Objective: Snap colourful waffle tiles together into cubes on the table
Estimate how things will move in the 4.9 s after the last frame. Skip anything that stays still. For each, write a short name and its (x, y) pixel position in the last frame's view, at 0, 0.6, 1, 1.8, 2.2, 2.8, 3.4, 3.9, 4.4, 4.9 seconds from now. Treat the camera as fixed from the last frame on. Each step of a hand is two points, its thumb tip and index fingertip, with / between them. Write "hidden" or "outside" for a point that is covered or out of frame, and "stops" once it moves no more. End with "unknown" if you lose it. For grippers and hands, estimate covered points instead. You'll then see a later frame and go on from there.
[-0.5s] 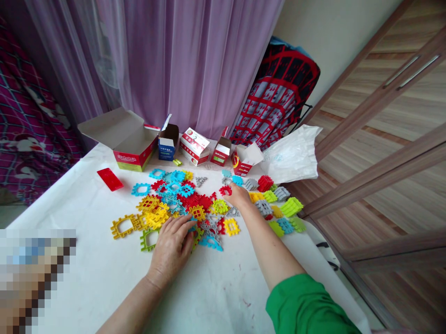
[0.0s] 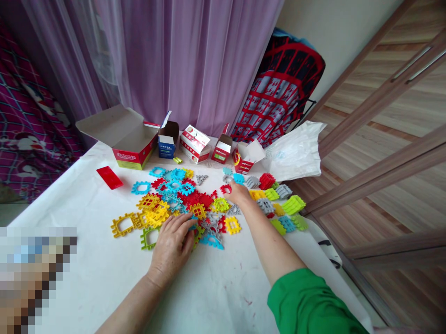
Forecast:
right hand: (226, 194)/(229, 188) (225, 195)/(229, 187) (225, 190)/(229, 186) (219, 215)/(213, 214) (230, 208)/(223, 204) (236, 201)/(231, 200) (228, 202)/(222, 198) (231, 207)/(223, 203) (225, 231)/(220, 229) (227, 230)/(220, 229)

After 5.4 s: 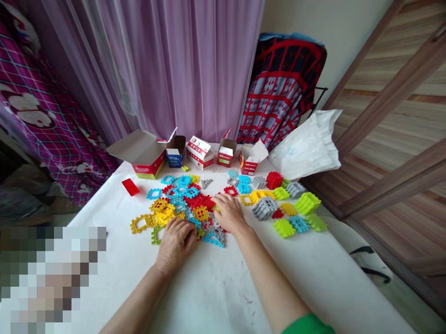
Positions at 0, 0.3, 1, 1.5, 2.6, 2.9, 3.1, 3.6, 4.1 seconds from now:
solid red waffle tile: (207, 202) (207, 202) (213, 202) (211, 203) (207, 217) (199, 226) (200, 226) (198, 229) (204, 236)
left hand: (195, 231)/(197, 232) (195, 230)/(196, 232) (196, 230)/(197, 231) (194, 228)/(195, 231) (193, 229)/(193, 219) (197, 235)/(195, 218) (197, 236)/(195, 218) (192, 234)/(190, 217) (198, 242)/(196, 222)
right hand: (217, 210)/(209, 201) (210, 209)/(203, 203) (218, 207)/(217, 208) (212, 208)/(209, 198) (216, 217)/(211, 217) (207, 223)/(202, 226) (207, 224)/(203, 225) (207, 241)/(203, 221) (202, 253)/(206, 228)

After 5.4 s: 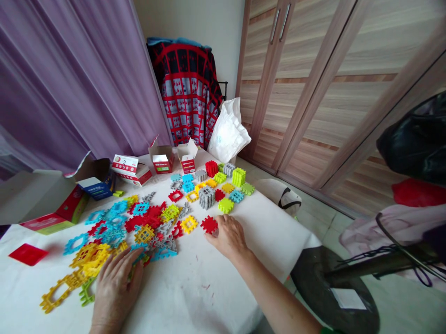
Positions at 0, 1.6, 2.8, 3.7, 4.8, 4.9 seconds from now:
stack of grey waffle tiles: (207, 197) (206, 196) (199, 198) stops
left hand: (139, 264)/(144, 251) (197, 185)/(211, 191) (188, 187)/(204, 192) (177, 197)/(190, 195) (180, 222)/(180, 212) (179, 223)/(179, 214)
right hand: (208, 233)/(215, 224) (205, 176)/(201, 189) (194, 180)/(194, 195) (201, 191)/(204, 198) (200, 205)/(200, 203) (200, 205)/(200, 205)

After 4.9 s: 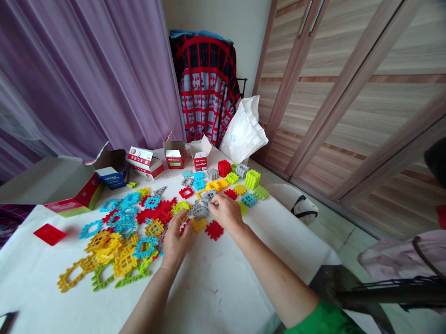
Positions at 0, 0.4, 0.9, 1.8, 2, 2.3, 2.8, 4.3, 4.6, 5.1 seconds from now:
grey waffle tile: (213, 205) (213, 216) (205, 216) (208, 222) (212, 211) (212, 195) (212, 197) (214, 195) (212, 195) hidden
left hand: (189, 221)/(189, 211) (203, 219)/(202, 216) (195, 218)/(196, 224) (198, 220)/(198, 227) (192, 215)/(198, 222) (180, 216)/(185, 217) (182, 219)/(187, 218) (186, 221)/(188, 217) (177, 219)/(181, 215) (175, 218)/(178, 214)
right hand: (212, 204)/(211, 204) (215, 211)/(216, 212) (212, 217)/(209, 206) (207, 232)/(211, 214) (211, 219)/(216, 207) (211, 199)/(219, 193) (209, 203)/(218, 195) (210, 202)/(221, 194) (214, 203)/(219, 196) (201, 222)/(200, 219)

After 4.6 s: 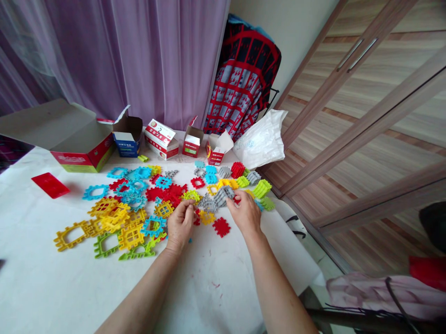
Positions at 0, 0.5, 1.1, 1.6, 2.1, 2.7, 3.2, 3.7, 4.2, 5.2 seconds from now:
grey open-frame waffle tile: (208, 204) (207, 204) (202, 218) (201, 218) (198, 216) (196, 217) (203, 215) (230, 189) stops
left hand: (194, 206)/(195, 203) (191, 204)/(192, 200) (172, 191)/(174, 187) (139, 192)/(142, 185) (143, 192)/(145, 185) stops
right hand: (228, 200)/(232, 195) (210, 214)/(207, 211) (212, 211)/(206, 209) (202, 226)/(204, 215) (210, 216)/(196, 204) (206, 221)/(190, 209) (203, 223)/(201, 206) (227, 192)/(235, 183) stops

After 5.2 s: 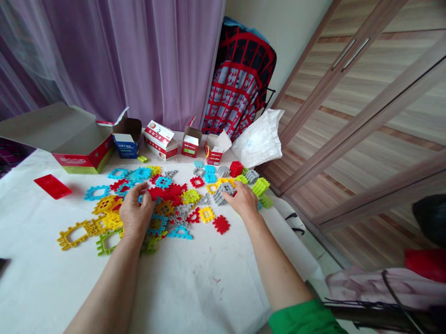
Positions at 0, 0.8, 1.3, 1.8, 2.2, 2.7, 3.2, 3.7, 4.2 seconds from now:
solid red waffle tile: (221, 224) (221, 224) (248, 199) (240, 194) stops
right hand: (224, 192)/(233, 185) (221, 230)/(223, 219) (245, 207)/(251, 196) (236, 197)/(243, 190) (237, 197)/(241, 191) (237, 198)/(241, 191) (236, 200)/(240, 192) stops

